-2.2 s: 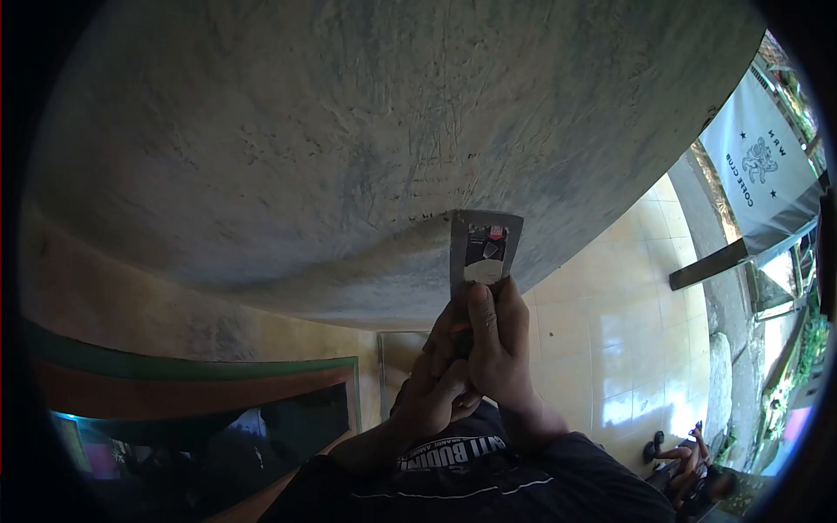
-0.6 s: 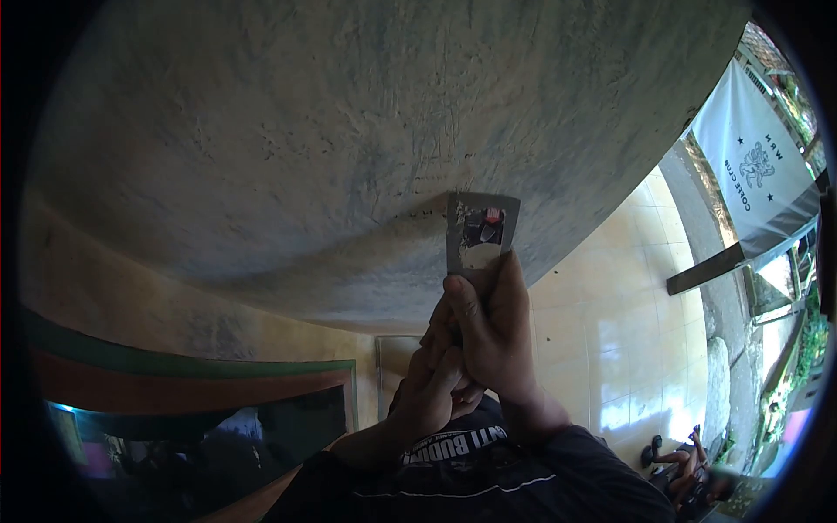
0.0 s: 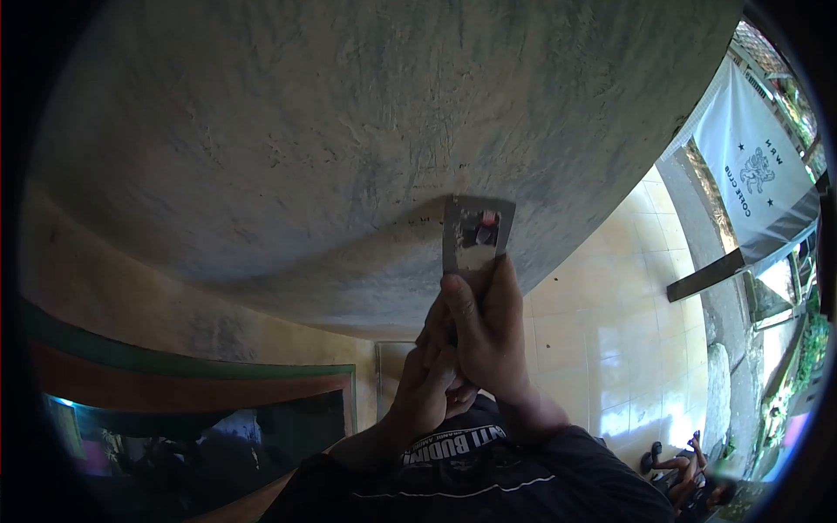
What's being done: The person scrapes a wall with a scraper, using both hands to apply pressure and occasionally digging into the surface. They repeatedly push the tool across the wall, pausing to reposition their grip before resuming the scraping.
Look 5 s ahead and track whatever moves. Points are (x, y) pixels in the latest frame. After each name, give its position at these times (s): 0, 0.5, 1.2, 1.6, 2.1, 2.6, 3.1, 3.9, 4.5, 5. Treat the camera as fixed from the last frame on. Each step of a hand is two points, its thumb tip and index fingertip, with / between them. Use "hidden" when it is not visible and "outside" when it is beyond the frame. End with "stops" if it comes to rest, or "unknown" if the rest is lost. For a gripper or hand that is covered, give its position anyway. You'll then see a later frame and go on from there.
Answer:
metal scraper with black and orange handle: (475, 267) (477, 264) (480, 263) (476, 266) (483, 253) (481, 248) (478, 249) (488, 242) (495, 232) (496, 239)
left hand: (444, 339)/(466, 329) (449, 340)/(478, 329) (453, 341)/(462, 300) (447, 340)/(468, 312) (449, 336)/(473, 322) (454, 331)/(474, 332) (448, 330)/(467, 349) (451, 329)/(476, 351) (456, 324)/(479, 354) (456, 331)/(482, 365)
right hand: (450, 280)/(456, 264) (454, 273)/(460, 261) (449, 274)/(461, 268) (438, 274)/(458, 268) (441, 258)/(458, 249) (445, 250)/(463, 238) (445, 249)/(458, 248) (449, 252)/(470, 249) (462, 237)/(472, 238) (461, 247)/(476, 251)

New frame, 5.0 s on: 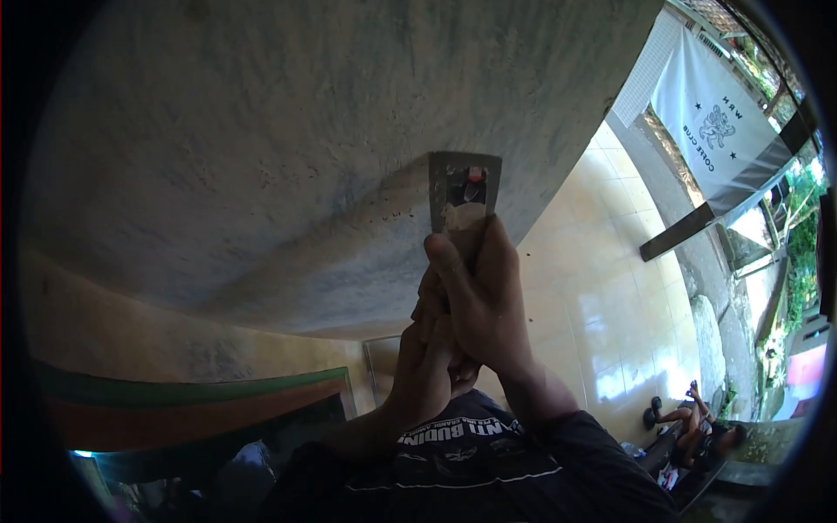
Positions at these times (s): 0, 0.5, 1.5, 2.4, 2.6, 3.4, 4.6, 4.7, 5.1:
metal scraper with black and orange handle: (463, 228) (448, 238) (462, 207) (470, 227) (470, 231) (461, 231) (468, 187) (450, 221) (452, 229)
left hand: (441, 310)/(469, 337) (423, 306)/(455, 338) (437, 292)/(465, 316) (441, 300)/(463, 330) (447, 299)/(470, 334) (439, 302)/(458, 326) (437, 277)/(465, 299) (429, 298)/(452, 323) (429, 299)/(448, 325)
right hand: (435, 239)/(448, 240) (418, 242)/(434, 246) (428, 208)/(442, 215) (440, 236)/(452, 242) (440, 236)/(453, 243) (430, 232)/(449, 237) (428, 201)/(443, 203) (418, 231)/(434, 233) (421, 233)/(439, 241)

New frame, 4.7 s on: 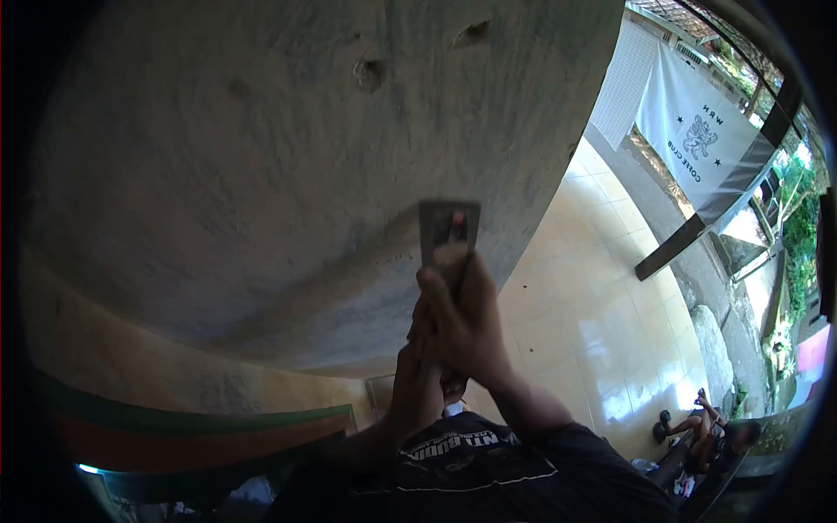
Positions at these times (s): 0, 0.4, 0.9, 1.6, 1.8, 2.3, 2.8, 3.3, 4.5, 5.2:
metal scraper with black and orange handle: (449, 261) (451, 267) (465, 228) (469, 229) (461, 257) (466, 246) (469, 239) (474, 237) (402, 335) (428, 315)
left hand: (433, 329)/(454, 350) (434, 329)/(451, 352) (437, 306)/(458, 335) (443, 304)/(467, 309) (441, 322)/(465, 331) (444, 313)/(466, 331) (453, 318)/(472, 348) (462, 313)/(474, 336) (398, 380)/(404, 383) (418, 369)/(435, 369)
right hand: (422, 271)/(435, 272) (424, 273)/(440, 279) (434, 242)/(449, 249) (440, 238)/(456, 236) (434, 266)/(447, 262) (440, 254)/(454, 254) (442, 253)/(454, 258) (447, 249)/(453, 248) (424, 337)/(409, 321) (418, 324)/(426, 301)

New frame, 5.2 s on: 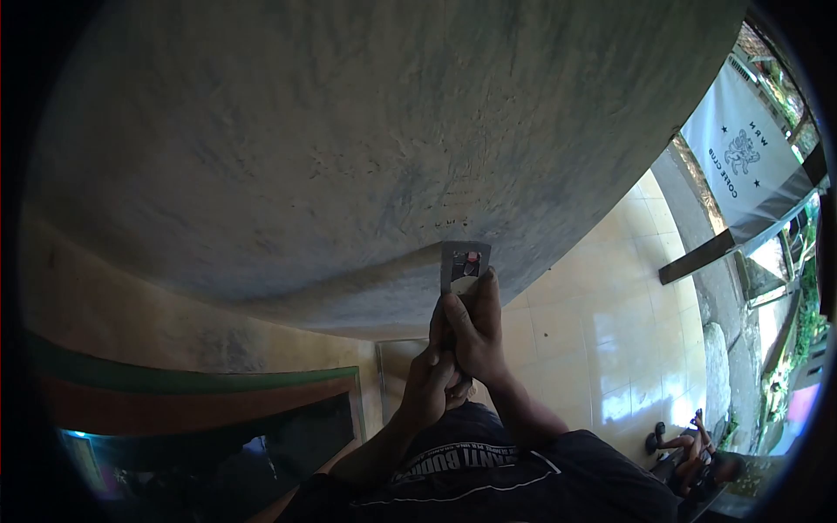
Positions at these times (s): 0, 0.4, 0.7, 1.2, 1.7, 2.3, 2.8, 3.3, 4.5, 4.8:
metal scraper with black and orange handle: (463, 289) (477, 284) (480, 282) (478, 282) (479, 279) (482, 281) (495, 261) (495, 261) (494, 280) (497, 272)
left hand: (443, 347)/(460, 349) (466, 346)/(470, 356) (468, 340)/(473, 358) (463, 342)/(472, 355) (465, 341)/(471, 358) (464, 342)/(476, 360) (470, 334)/(482, 347) (471, 336)/(483, 353) (479, 345)/(488, 358) (482, 341)/(488, 362)
right hand: (452, 299)/(464, 273) (453, 289)/(469, 273) (455, 283)/(473, 271) (452, 285)/(469, 277) (456, 279)/(470, 275) (459, 280)/(475, 274) (464, 264)/(482, 258) (467, 267)/(484, 259) (465, 283)/(481, 278) (471, 276)/(487, 271)

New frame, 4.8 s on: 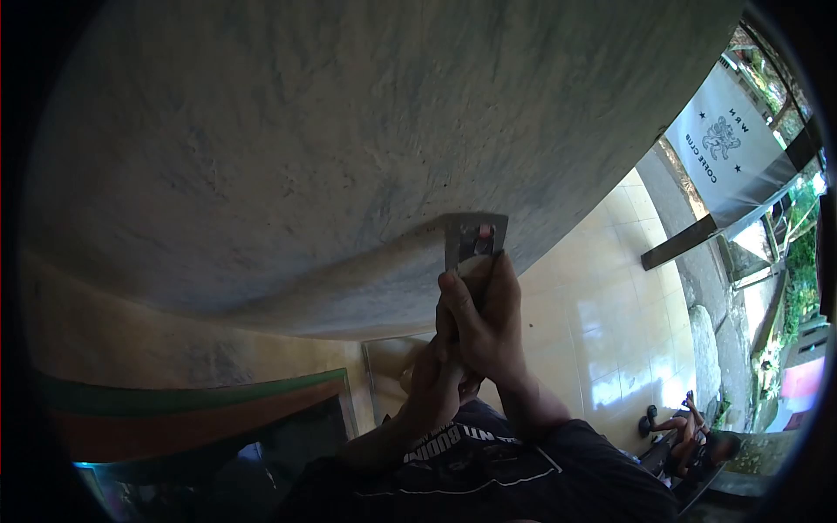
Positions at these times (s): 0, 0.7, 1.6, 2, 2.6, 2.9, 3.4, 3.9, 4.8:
metal scraper with black and orange handle: (472, 271) (464, 265) (458, 267) (460, 260) (462, 261) (462, 258) (467, 256) (475, 240) (474, 245)
right hand: (446, 276)/(461, 271) (436, 275)/(450, 271) (431, 269)/(448, 263) (430, 268)/(448, 265) (434, 265)/(451, 263) (436, 261)/(453, 259) (441, 262)/(456, 260) (447, 246)/(466, 249) (447, 253)/(464, 254)

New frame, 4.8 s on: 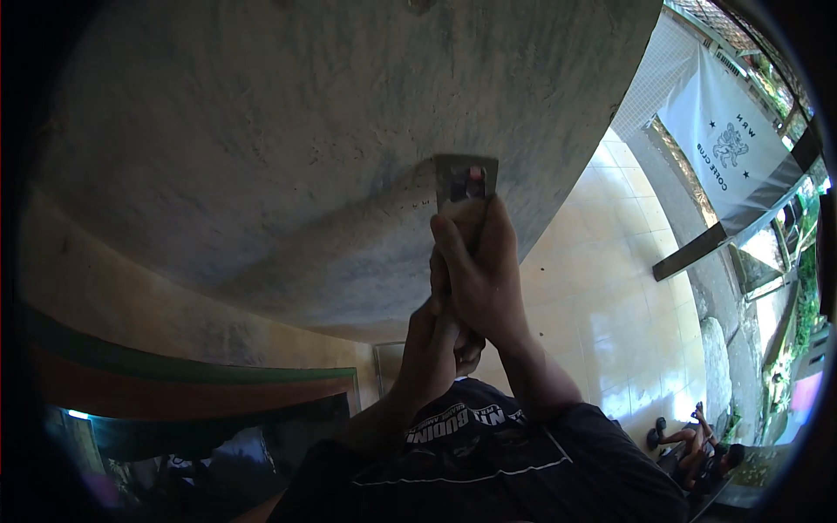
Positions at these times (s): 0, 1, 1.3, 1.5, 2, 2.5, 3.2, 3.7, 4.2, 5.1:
metal scraper with black and orange handle: (464, 214) (465, 197) (461, 203) (454, 219) (467, 187) (462, 214) (454, 219) (462, 258) (427, 280) (444, 257)
left hand: (453, 295)/(467, 321) (448, 283)/(463, 309) (447, 286)/(462, 309) (441, 290)/(457, 313) (452, 271)/(467, 301) (446, 281)/(461, 311) (440, 288)/(454, 315) (442, 315)/(434, 311) (413, 327)/(405, 326) (430, 308)/(440, 296)
right hand: (440, 218)/(455, 221) (434, 200)/(453, 201) (431, 209)/(448, 207) (429, 215)/(444, 214) (439, 198)/(454, 200) (438, 211)/(453, 215) (426, 223)/(445, 226) (457, 251)/(466, 258) (459, 277)/(466, 229) (420, 264)/(434, 240)

